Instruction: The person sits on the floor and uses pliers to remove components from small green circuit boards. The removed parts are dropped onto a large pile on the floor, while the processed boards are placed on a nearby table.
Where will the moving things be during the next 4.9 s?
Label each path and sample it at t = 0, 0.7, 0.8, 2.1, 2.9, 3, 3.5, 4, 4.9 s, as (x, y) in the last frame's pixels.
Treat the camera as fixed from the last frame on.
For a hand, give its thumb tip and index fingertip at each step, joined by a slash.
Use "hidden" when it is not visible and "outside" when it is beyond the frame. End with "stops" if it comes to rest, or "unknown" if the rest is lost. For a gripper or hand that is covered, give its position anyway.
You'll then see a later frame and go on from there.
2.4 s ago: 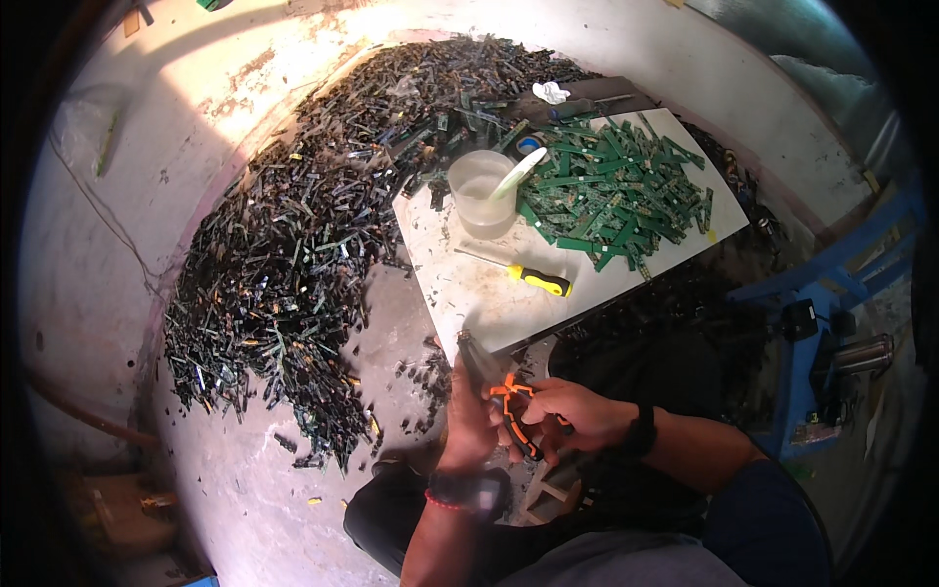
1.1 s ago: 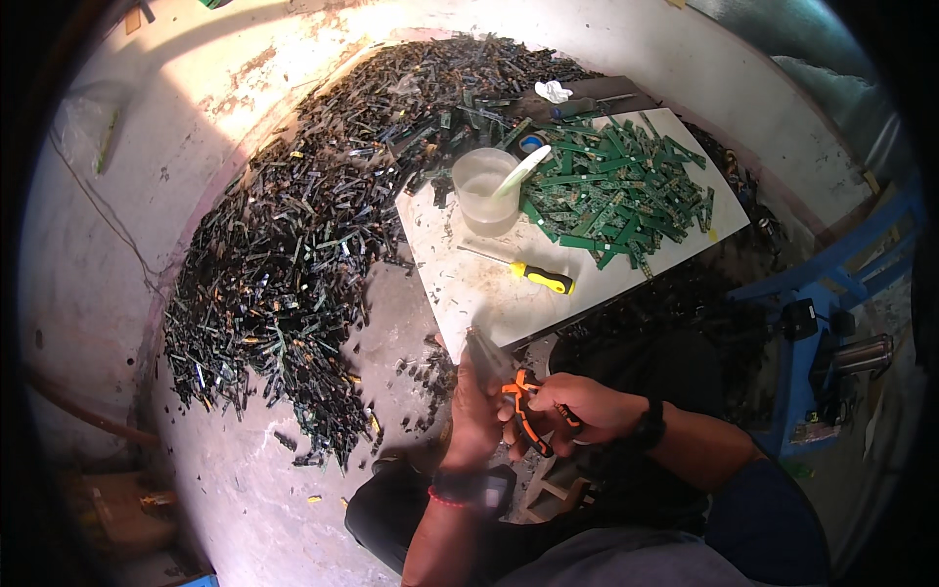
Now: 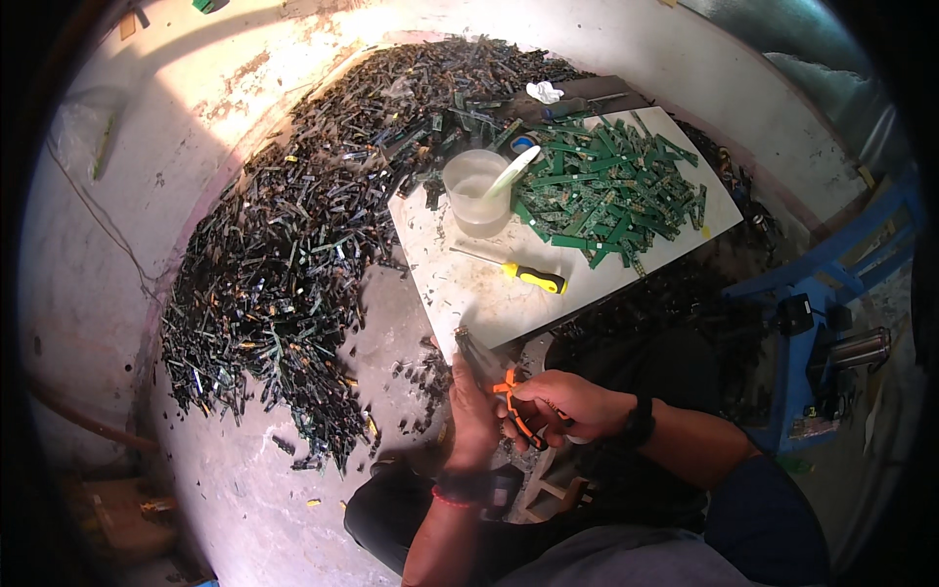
orange-handled long-nose pliers: (506, 386) (508, 384) (508, 385) (517, 358) (532, 349) (530, 346) (525, 350) (533, 341) (522, 348)
left hand: (458, 355)/(495, 367) (458, 357)/(498, 372) (457, 357)/(495, 371) (442, 356)/(464, 391) (454, 355)/(476, 391) (458, 356)/(477, 389) (461, 353)/(488, 384) (469, 350)/(497, 378) (465, 353)/(496, 381)
right hand: (517, 390)/(504, 417) (514, 377)/(510, 413) (513, 376)/(509, 413) (533, 373)/(539, 351) (556, 366)/(564, 346) (559, 362)/(564, 341) (556, 359)/(561, 338) (562, 351)/(569, 328) (546, 355)/(548, 341)

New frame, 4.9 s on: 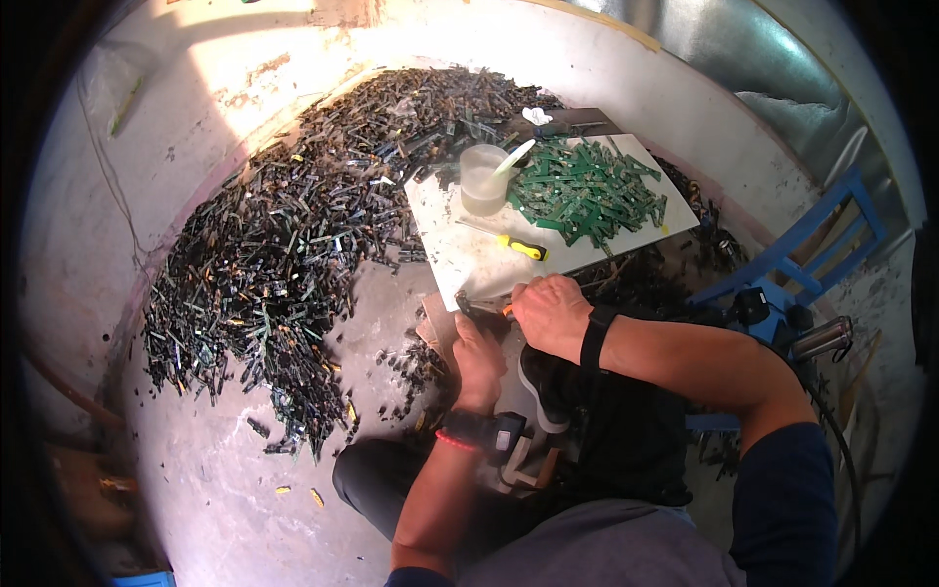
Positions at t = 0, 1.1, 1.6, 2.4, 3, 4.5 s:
orange-handled long-nose pliers: (509, 308) (502, 329) (510, 330) (504, 309) (501, 313) (491, 311)
left hand: (459, 313)/(484, 341) (447, 315)/(462, 347) (449, 314)/(471, 343) (461, 313)/(485, 335) (453, 313)/(476, 337) (437, 311)/(455, 343)
right hand: (530, 314)/(531, 304) (506, 348)/(518, 365) (522, 347)/(531, 340) (533, 327)/(532, 325) (522, 330)/(525, 328) (512, 326)/(517, 323)

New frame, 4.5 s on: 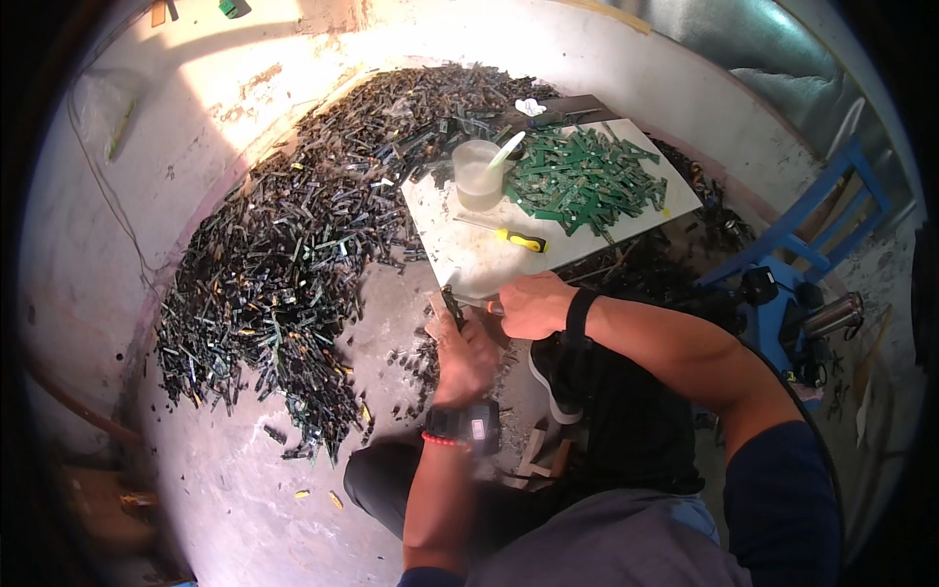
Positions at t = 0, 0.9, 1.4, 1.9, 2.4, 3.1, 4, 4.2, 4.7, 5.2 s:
orange-handled long-nose pliers: (494, 307) (513, 307) (514, 299) (509, 315) (523, 317) (513, 306) (502, 328) (499, 326) (511, 328) (514, 317)
small dark green circuit board: (453, 308) (465, 310) (470, 303) (465, 307) (471, 307) (477, 310) (467, 311) stops
left hand: (441, 309)/(461, 341) (450, 309)/(473, 339) (459, 309)/(483, 340) (453, 312)/(474, 336) (460, 311)/(478, 336) (463, 307)/(484, 336) (454, 308)/(476, 335) stops
right hand: (516, 320)/(522, 317) (533, 319)/(536, 309) (538, 310)/(540, 296) (525, 342)/(537, 344) (540, 339)/(539, 345) (529, 322)/(543, 332) (508, 333)/(496, 350) (507, 335)/(495, 352) (523, 347)/(514, 353) (531, 337)/(537, 325)

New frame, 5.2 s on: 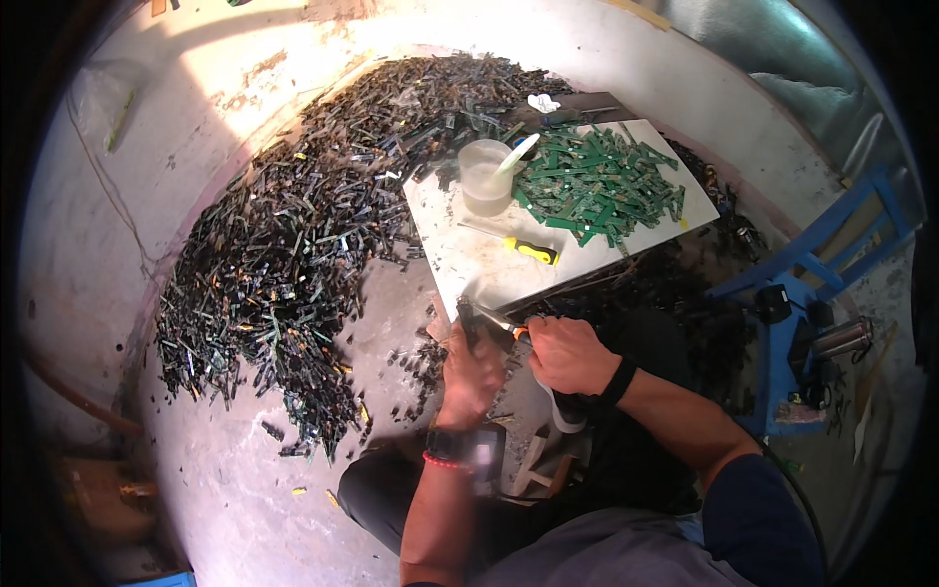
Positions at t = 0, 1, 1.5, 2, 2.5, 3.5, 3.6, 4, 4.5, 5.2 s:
orange-handled long-nose pliers: (519, 330) (518, 323) (514, 325) (510, 350) (520, 330) (512, 338) (512, 339) (507, 343) (505, 355) (509, 373)
small dark green circuit board: (468, 323) (470, 315) (466, 317) (456, 334) (458, 330) (459, 325) (459, 326) (451, 325) (456, 345) (455, 340)
left hand: (454, 320)/(477, 352) (457, 321)/(483, 347) (458, 323)/(484, 346) (443, 332)/(465, 367) (442, 331)/(466, 363) (450, 332)/(476, 361) (452, 333)/(477, 362) (445, 335)/(471, 364) (440, 347)/(460, 387) (439, 341)/(464, 380)
right hand: (536, 352)/(542, 339) (541, 327)/(545, 304) (534, 345)/(542, 331) (524, 375)/(522, 380) (530, 354)/(531, 345) (529, 358)/(535, 336) (530, 359)/(535, 337) (521, 359)/(527, 342) (522, 366)/(520, 351) (528, 394)/(505, 410)

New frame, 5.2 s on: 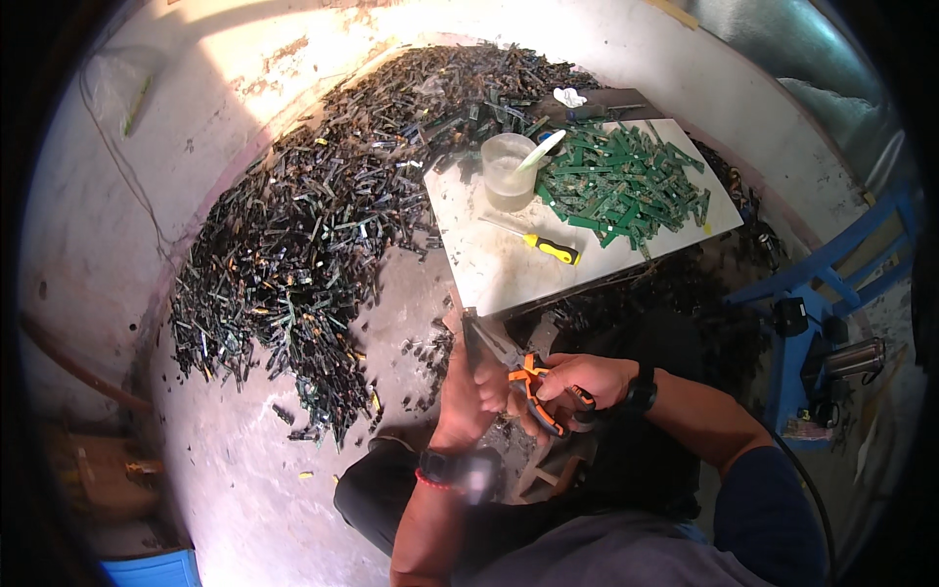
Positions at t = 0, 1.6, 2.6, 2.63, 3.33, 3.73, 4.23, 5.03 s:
left hand: (455, 336)/(477, 376) (453, 333)/(478, 375) (452, 332)/(478, 374) (452, 332)/(478, 374) (455, 339)/(480, 377) (450, 333)/(471, 371) (454, 328)/(478, 367) (470, 353)/(494, 370)
right hand: (541, 396)/(517, 410) (531, 398)/(521, 414) (532, 386)/(518, 414) (532, 386)/(520, 415) (530, 395)/(530, 412) (522, 395)/(512, 416) (521, 383)/(506, 408) (528, 386)/(532, 387)

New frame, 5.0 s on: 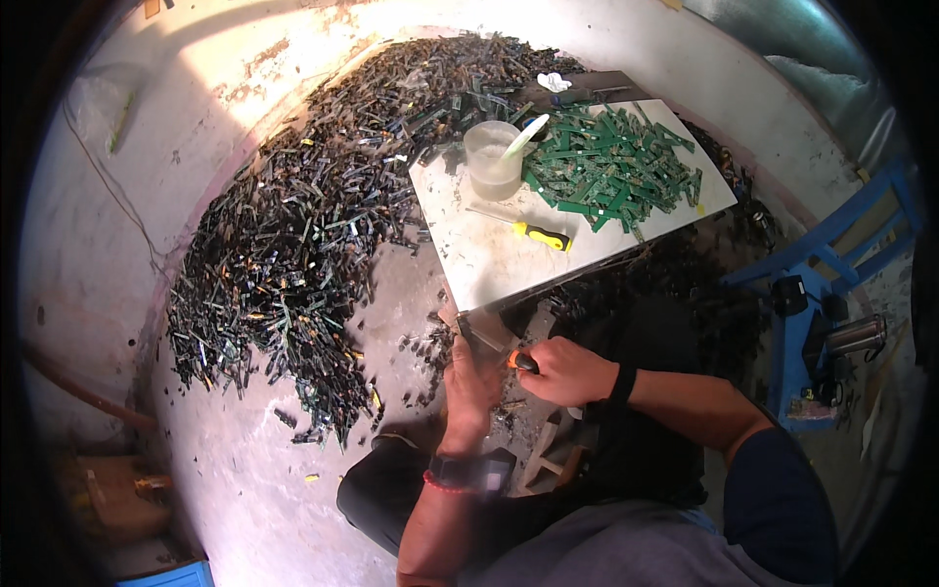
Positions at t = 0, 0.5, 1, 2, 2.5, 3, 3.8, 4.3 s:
orange-handled long-nose pliers: (515, 360) (517, 349) (504, 366) (505, 362) (525, 329) (520, 337) (519, 339) (514, 349)
left hand: (465, 347)/(490, 363) (453, 345)/(468, 364) (440, 344)/(473, 355) (447, 330)/(470, 368) (454, 329)/(470, 367) (453, 331)/(465, 365) (455, 326)/(479, 359) (466, 327)/(490, 355)
right hand: (524, 377)/(529, 378) (528, 376)/(516, 389) (514, 381)/(508, 411) (516, 383)/(495, 399) (528, 354)/(521, 370) (532, 359)/(532, 349) (529, 361)/(539, 344) (526, 371)/(534, 355)

